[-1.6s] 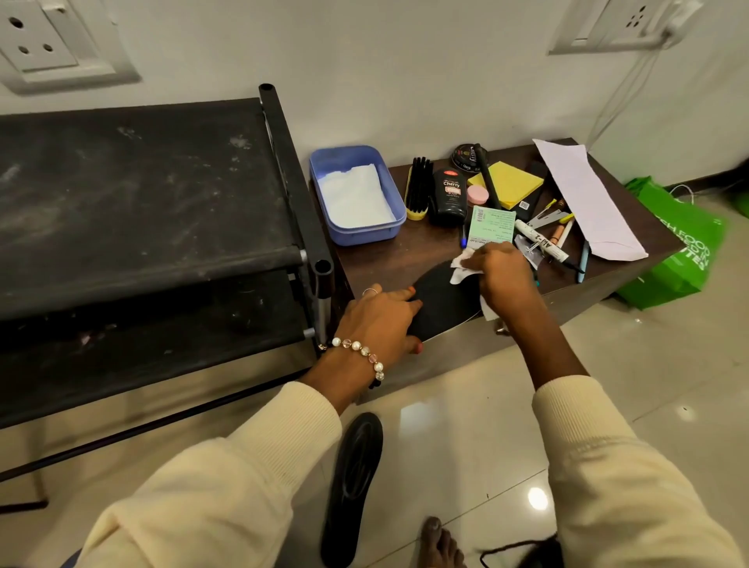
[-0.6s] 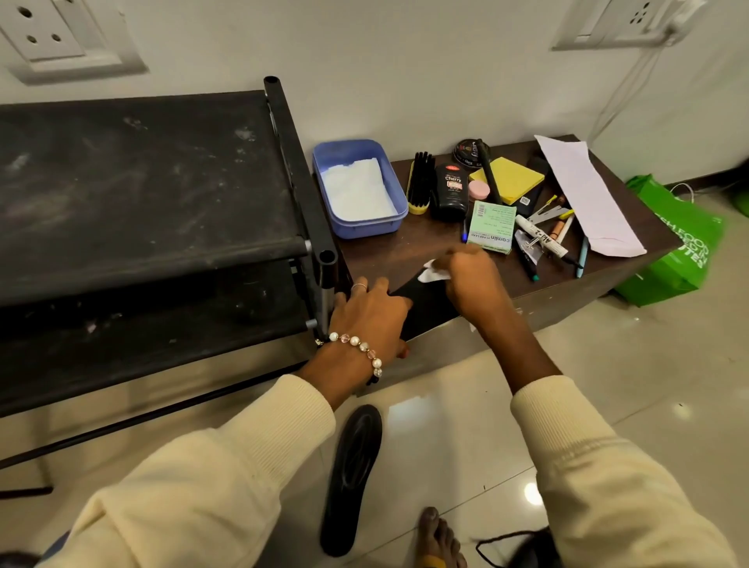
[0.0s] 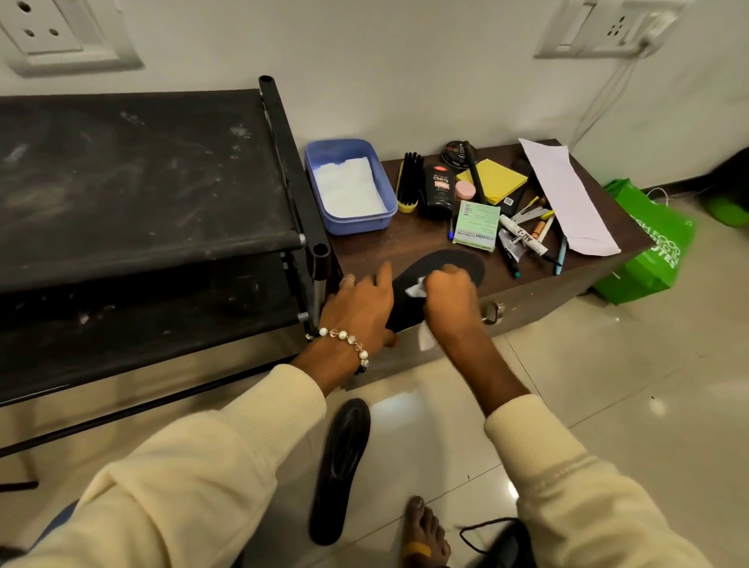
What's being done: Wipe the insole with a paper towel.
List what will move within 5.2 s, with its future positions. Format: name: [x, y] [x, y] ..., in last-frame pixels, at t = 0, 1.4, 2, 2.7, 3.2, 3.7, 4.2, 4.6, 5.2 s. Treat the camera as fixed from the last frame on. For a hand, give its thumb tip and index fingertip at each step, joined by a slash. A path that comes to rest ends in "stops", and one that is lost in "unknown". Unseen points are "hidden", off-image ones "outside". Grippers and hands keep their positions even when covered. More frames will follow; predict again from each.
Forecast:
black insole: [404, 305] [390, 471] [392, 464] stops
black insole with white swirl marks: [339, 468] [339, 468] [339, 468] [350, 462] [403, 445] [442, 334] [408, 292] [406, 289] [400, 289]
crumpled white paper towel: [419, 293] [412, 505] [406, 505] [363, 479] [447, 457] [578, 360] [494, 318] [468, 324] [421, 319]
left hand: [396, 339]/[386, 261] [391, 501]/[377, 468] [368, 491]/[365, 472] [331, 468]/[338, 471] [386, 445]/[389, 446] [408, 327]/[412, 315] [384, 273]/[377, 258] [379, 299]/[389, 263] [348, 348]/[346, 365]
right hand: [435, 288]/[434, 282] [423, 492]/[415, 499] [422, 485]/[419, 500] [369, 461]/[370, 469] [454, 437]/[451, 436] [586, 343]/[589, 329] [489, 301]/[477, 292] [468, 295]/[453, 294] [401, 320]/[409, 303]

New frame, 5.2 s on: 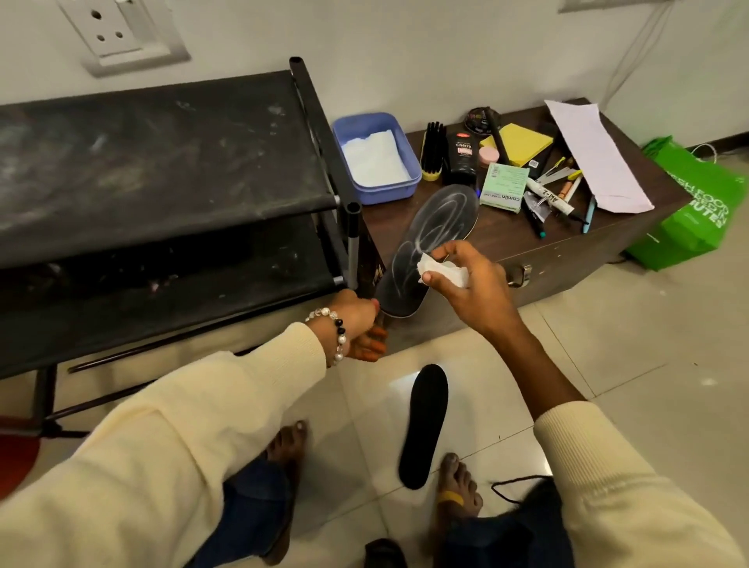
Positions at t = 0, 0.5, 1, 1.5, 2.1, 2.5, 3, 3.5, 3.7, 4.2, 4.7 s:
crumpled white paper towel: [444, 272] [394, 302] [402, 309] [401, 292] [399, 290] [387, 285] [387, 280] [395, 286] [405, 290] [414, 289] [413, 289]
left hand: [378, 302]/[377, 320] [379, 297]/[379, 301] [378, 299]/[380, 300] [379, 299]/[385, 300] [385, 303]/[389, 300] stops
right hand: [426, 273]/[433, 258] [410, 318]/[395, 306] [408, 311]/[393, 298] [403, 293]/[393, 277] [399, 291]/[388, 276] [390, 282]/[378, 272] [390, 277]/[379, 269] [389, 286]/[379, 276] [404, 285]/[391, 275] stops

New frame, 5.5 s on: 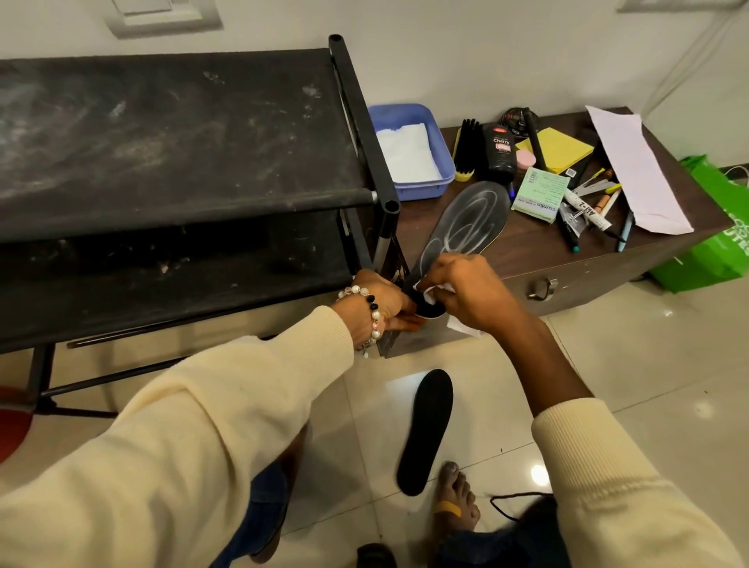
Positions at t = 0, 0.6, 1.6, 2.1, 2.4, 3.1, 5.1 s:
black insole with white swirl marks: [452, 242] [452, 236] [448, 237] [447, 246] [450, 246] [452, 247] [447, 224]
crumpled white paper towel: [437, 294] [430, 272] [428, 274] [445, 280] [454, 280] [459, 296] [425, 260]
right hand: [430, 286]/[417, 276] [434, 264]/[425, 253] [430, 265]/[419, 256] [445, 274]/[436, 262] [455, 274]/[447, 263] [454, 284]/[438, 278] [427, 253]/[424, 248]

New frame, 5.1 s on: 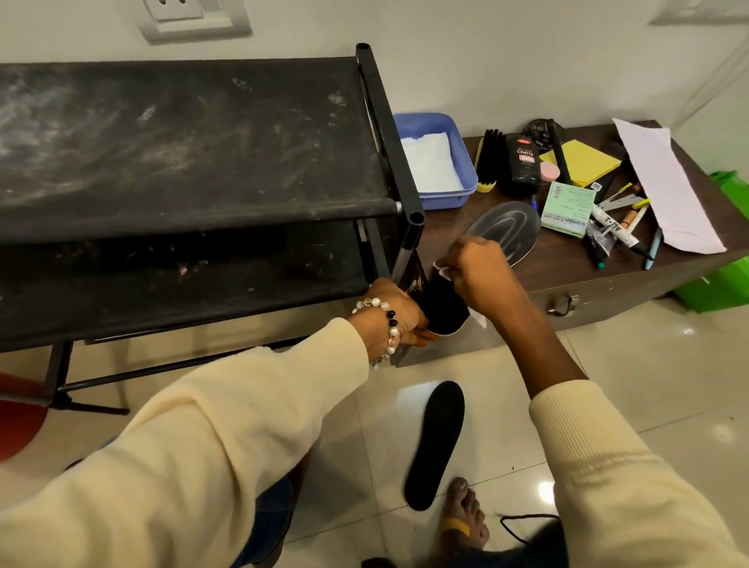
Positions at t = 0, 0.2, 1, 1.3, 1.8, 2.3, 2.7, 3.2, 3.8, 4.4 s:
black insole with white swirl marks: [469, 237] [471, 237] [474, 268] [465, 262] [465, 257] [469, 253] [470, 250] [475, 243] [464, 251] [468, 242]
crumpled white paper towel: [444, 272] [449, 270] [515, 296] [477, 288] [468, 288] [470, 287] [462, 286] [459, 277] [456, 267] hidden
left hand: [424, 328]/[422, 318] [421, 327]/[417, 316] [478, 322]/[455, 270] [474, 325]/[425, 268] [468, 327]/[425, 275] [468, 326]/[430, 284] stops
right hand: [446, 265]/[443, 259] [455, 264]/[448, 253] [503, 275]/[496, 266] [472, 283]/[462, 275] [466, 280]/[455, 272] [463, 286]/[451, 278] [450, 281]/[436, 275] [445, 277]/[435, 274] [464, 263]/[459, 257] [450, 263]/[442, 260]

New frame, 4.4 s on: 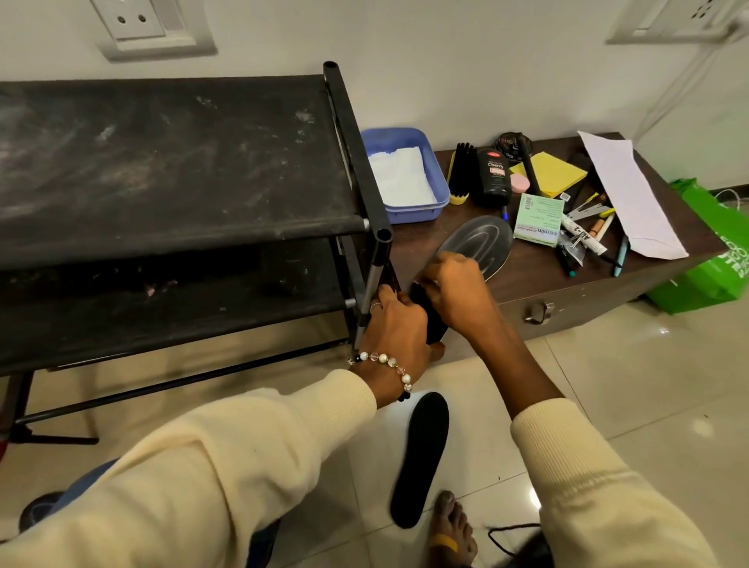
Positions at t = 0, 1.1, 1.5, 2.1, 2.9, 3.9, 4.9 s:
black insole with white swirl marks: [442, 255] [447, 275] [449, 279] [449, 282] [450, 282] [438, 278] [437, 277]
left hand: [443, 344]/[408, 301] [460, 326]/[409, 278] [455, 325]/[409, 285] [453, 331]/[411, 297] [454, 328]/[411, 290] [451, 328]/[413, 296] [449, 329]/[414, 300]
right hand: [425, 277]/[418, 273] [462, 283]/[453, 276] [477, 289]/[469, 284] [468, 285]/[462, 283] [475, 282]/[468, 278] [453, 271]/[447, 271] [449, 283]/[440, 278]

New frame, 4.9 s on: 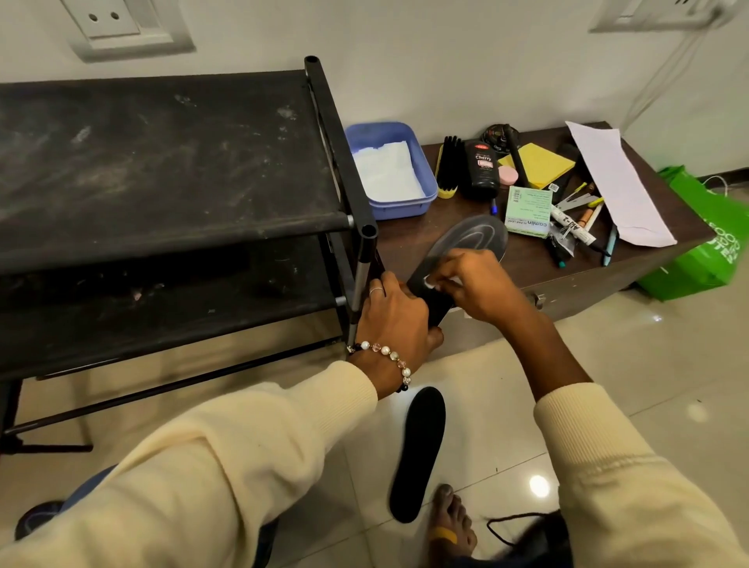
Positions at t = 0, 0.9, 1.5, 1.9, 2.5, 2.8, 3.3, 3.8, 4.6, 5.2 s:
black insole with white swirl marks: [427, 273] [438, 276] [439, 279] [435, 273] [437, 275] [432, 277] [435, 274] [430, 275] [430, 280] [446, 278]
crumpled white paper towel: [431, 282] [453, 289] [472, 273] [446, 278] [456, 267] [435, 271] [444, 258] [438, 256] [439, 287] [514, 273]
left hand: [440, 324]/[405, 296] [444, 325]/[409, 300] [438, 334]/[402, 291] [448, 320]/[408, 279] [447, 320]/[407, 282] [446, 319]/[407, 285] [447, 320]/[407, 284] [446, 320]/[406, 284] [445, 321]/[411, 294] [456, 311]/[414, 273]
right hand: [439, 278]/[430, 273] [459, 287]/[450, 284] [480, 270]/[473, 268] [453, 277]/[442, 273] [465, 266]/[464, 263] [443, 267]/[438, 264] [452, 265]/[450, 258] [452, 255]/[446, 255] [447, 285]/[435, 280] [499, 266]/[491, 263]

